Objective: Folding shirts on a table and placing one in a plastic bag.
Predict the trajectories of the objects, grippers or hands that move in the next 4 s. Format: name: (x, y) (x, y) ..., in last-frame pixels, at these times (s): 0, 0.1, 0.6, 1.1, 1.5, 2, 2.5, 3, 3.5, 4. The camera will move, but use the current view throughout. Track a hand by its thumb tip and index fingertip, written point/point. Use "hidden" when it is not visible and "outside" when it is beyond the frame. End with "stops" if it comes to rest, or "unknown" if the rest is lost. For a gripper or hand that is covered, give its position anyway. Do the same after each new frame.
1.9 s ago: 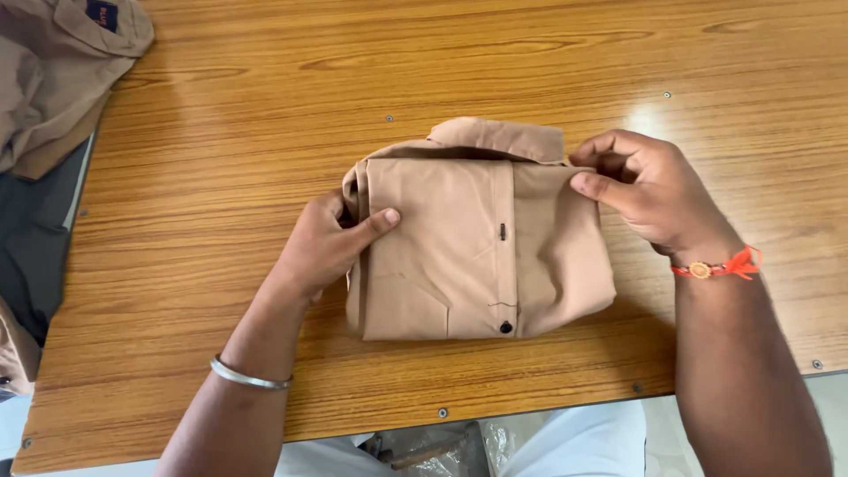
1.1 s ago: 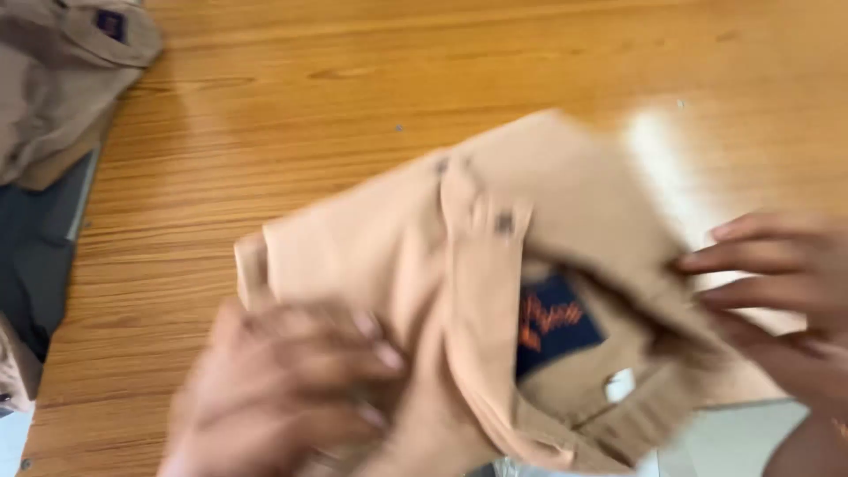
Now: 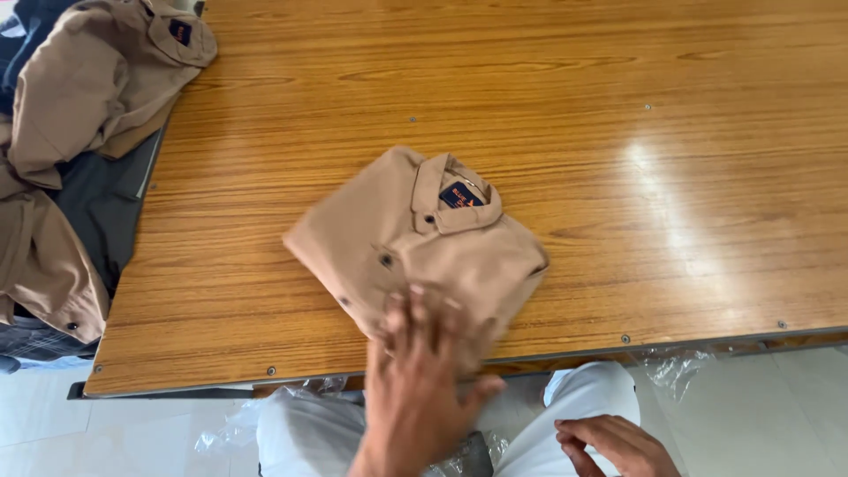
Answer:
folded tan shirt: (413, 258) (438, 273) (468, 288) (462, 280) (465, 260) (460, 269) (459, 282) (453, 173) (441, 172) (453, 167)
left hand: (493, 367)/(441, 294) (523, 403)/(479, 324) (457, 327)/(410, 271) (444, 186)/(428, 156) (407, 164)/(383, 145) (406, 210)/(395, 167) (388, 207)/(386, 180) (367, 141)/(351, 88) (385, 140)/(382, 120) (383, 141)/(377, 123)
right hand: (567, 439)/(565, 421) (566, 435)/(565, 418) (572, 351)/(598, 283) (445, 181)/(455, 142) (459, 157)/(474, 128) (509, 199)/(531, 184) (521, 207)/(513, 185) (542, 104)/(548, 83) (512, 148)/(502, 124) (527, 142)/(522, 102)

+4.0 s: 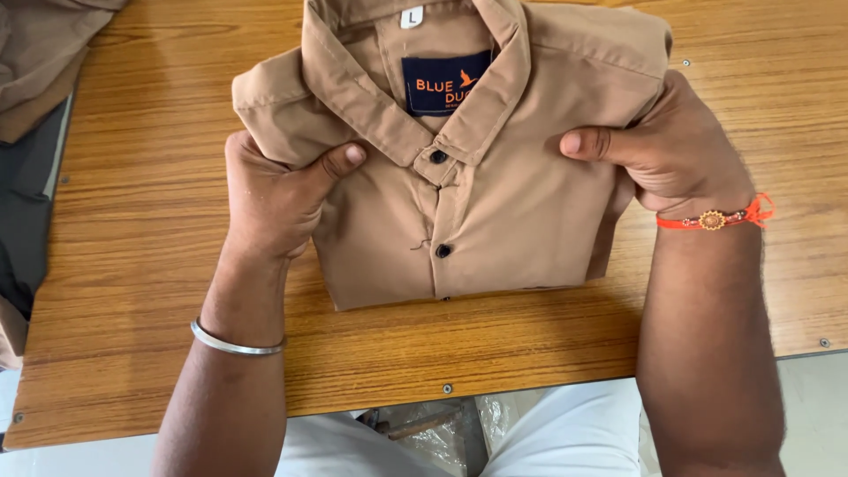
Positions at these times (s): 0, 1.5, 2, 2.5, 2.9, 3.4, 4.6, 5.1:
folded tan shirt: (457, 172) (467, 260) stops
clear plastic bag: hidden hidden hidden hidden (307, 389) (306, 410) hidden (413, 450)
left hand: (361, 149)/(350, 123) (304, 125)/(235, 55) unknown
right hand: (564, 147)/(558, 87) (583, 128)/(656, 65) (552, 152)/(579, 80) (538, 195)/(528, 144) (533, 197)/(520, 153) (527, 192)/(517, 145) outside/(575, 475) outside/(651, 450)

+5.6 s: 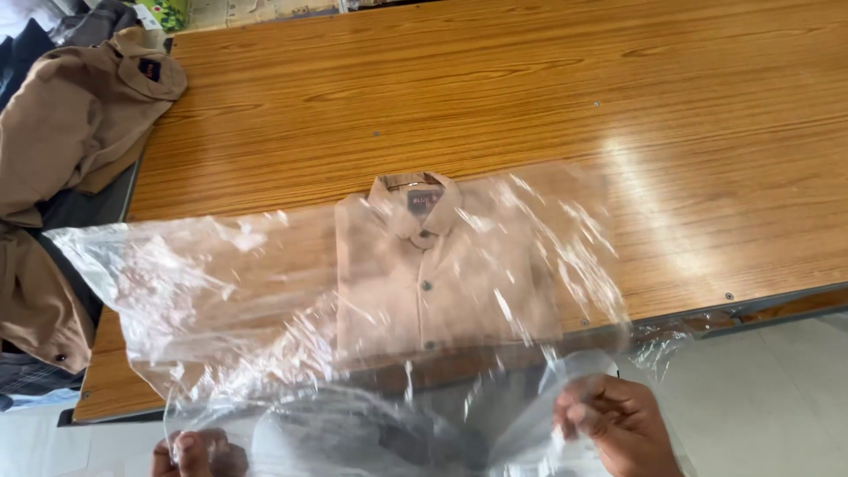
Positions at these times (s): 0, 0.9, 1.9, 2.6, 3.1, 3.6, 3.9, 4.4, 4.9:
folded tan shirt: (441, 272) (447, 268) (600, 257) (527, 281) (535, 283) (532, 289) (487, 291) (476, 311) (449, 340)
clear plastic bag: (364, 298) (313, 271) (346, 212) (330, 210) (344, 211) (341, 210) (341, 205) (322, 201) (298, 228)
left hand: (188, 434)/(197, 446) (317, 300)/(314, 248) (370, 238)/(378, 213) (366, 230)/(384, 207) (371, 234)/(393, 215) (369, 232)/(393, 215) (377, 247)/(397, 223) (393, 284)/(408, 252) (357, 271)/(365, 266)
right hand: (574, 417)/(561, 404) (470, 361)/(484, 282) (540, 298)/(565, 259) (507, 354)/(504, 317) (534, 346)/(528, 309) (499, 353)/(484, 323) (420, 355)/(408, 320) (545, 269)/(593, 240) (506, 305)/(517, 288)

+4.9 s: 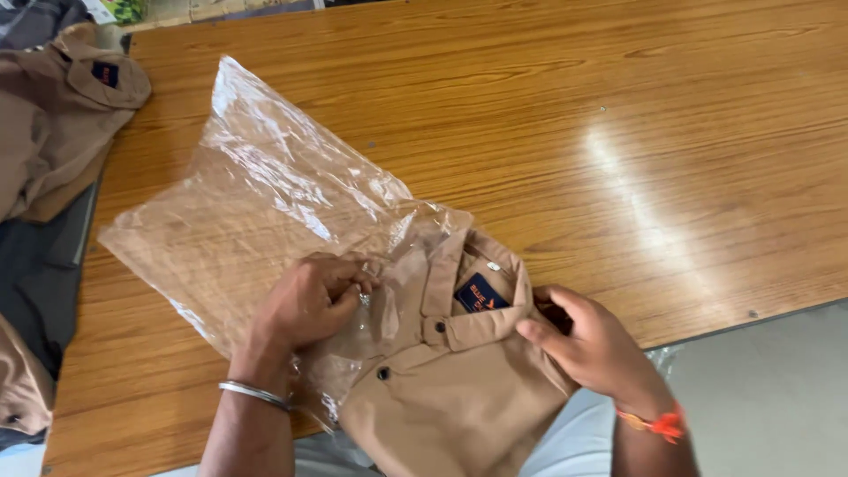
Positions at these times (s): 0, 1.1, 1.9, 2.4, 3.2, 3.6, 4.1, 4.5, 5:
folded tan shirt: (450, 355) (449, 395) (423, 381) (427, 366) (441, 363) (438, 375) (449, 361) (463, 341) (485, 328)
clear plastic bag: (285, 245) (374, 231) (353, 235) (338, 207) (365, 230) (360, 226) (370, 208) (388, 204) (365, 220)
left hand: (353, 291)/(361, 284) (494, 288)/(514, 248) (457, 274)/(476, 232) (490, 335)/(527, 295) (425, 406)/(392, 303) (383, 414)/(288, 358) (373, 412)/(305, 354) (368, 406)/(308, 347) (401, 421)/(354, 378)
right hand: (520, 329)/(527, 305) (518, 370)/(527, 311) (498, 348)/(501, 320) (501, 328)/(495, 308) (497, 319)/(502, 293) (504, 313)/(500, 290) (524, 301)/(517, 280) (543, 283)/(535, 262) (534, 246)/(544, 235)

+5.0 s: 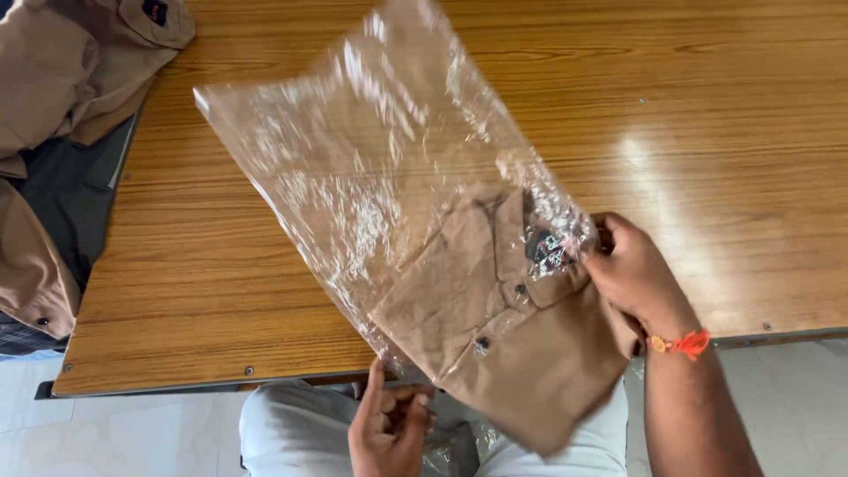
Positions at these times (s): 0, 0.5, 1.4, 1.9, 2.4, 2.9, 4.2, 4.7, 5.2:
folded tan shirt: (510, 318) (527, 310) (527, 318) (528, 308) (472, 276) (465, 296) (562, 319) (555, 303) (523, 296)
clear plastic bag: (404, 199) (417, 203) (415, 220) (417, 210) (396, 214) (408, 228) (546, 260) (539, 256) (507, 263)
left hand: (417, 398)/(376, 351) (437, 397)/(390, 350) (441, 397)/(397, 336) (444, 394)/(398, 340) (440, 408)/(395, 340) (422, 410)/(383, 339) (503, 416)/(468, 367) (530, 439)/(511, 406) (529, 417)/(531, 410)
right hand: (571, 241)/(582, 232) (505, 467)/(492, 410) (539, 421)/(531, 373) (572, 413)/(546, 358) (452, 393)/(443, 345) (454, 339)/(445, 275) (519, 336)/(555, 283) (508, 319)/(543, 265) (486, 323)/(513, 261)

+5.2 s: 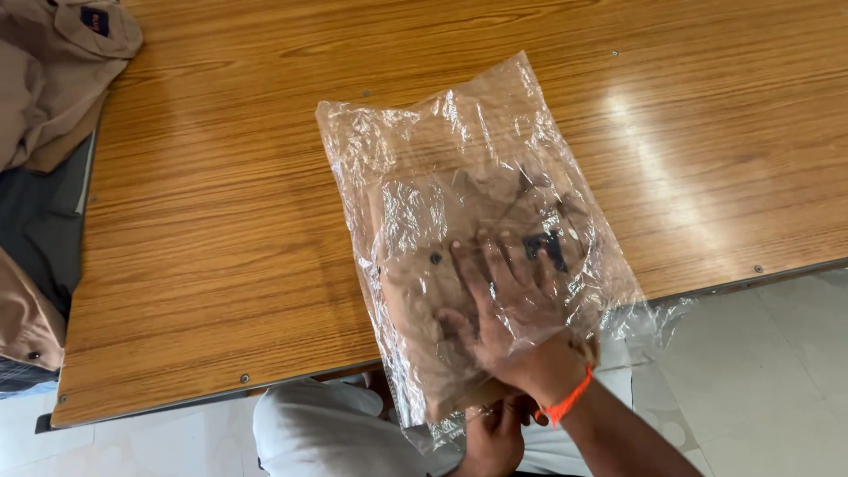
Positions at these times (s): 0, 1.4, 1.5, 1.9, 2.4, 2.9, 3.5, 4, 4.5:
folded tan shirt: (480, 278) (398, 278) (392, 283) (402, 290) (425, 280) (415, 276) (429, 305) (432, 302) (431, 320)
clear plastic bag: (470, 245) (464, 284) (458, 287) (463, 288) (484, 278) (479, 278) (504, 289) (496, 279) (497, 297)
left hand: (516, 395)/(517, 387) (412, 413)/(433, 390) (383, 420)/(426, 385) (425, 410)/(451, 401) (457, 422)/(450, 378) (312, 386)/(346, 360) (362, 418)/(355, 394) (354, 401)/(368, 397) (375, 417)/(373, 404)
right hand: (447, 310)/(465, 243) (418, 324)/(379, 264) (424, 343)/(380, 279) (562, 384)/(523, 339) (610, 400)/(590, 404) (531, 406)/(499, 377) (539, 379)/(519, 349) (538, 359)/(532, 322) (538, 373)/(547, 330)

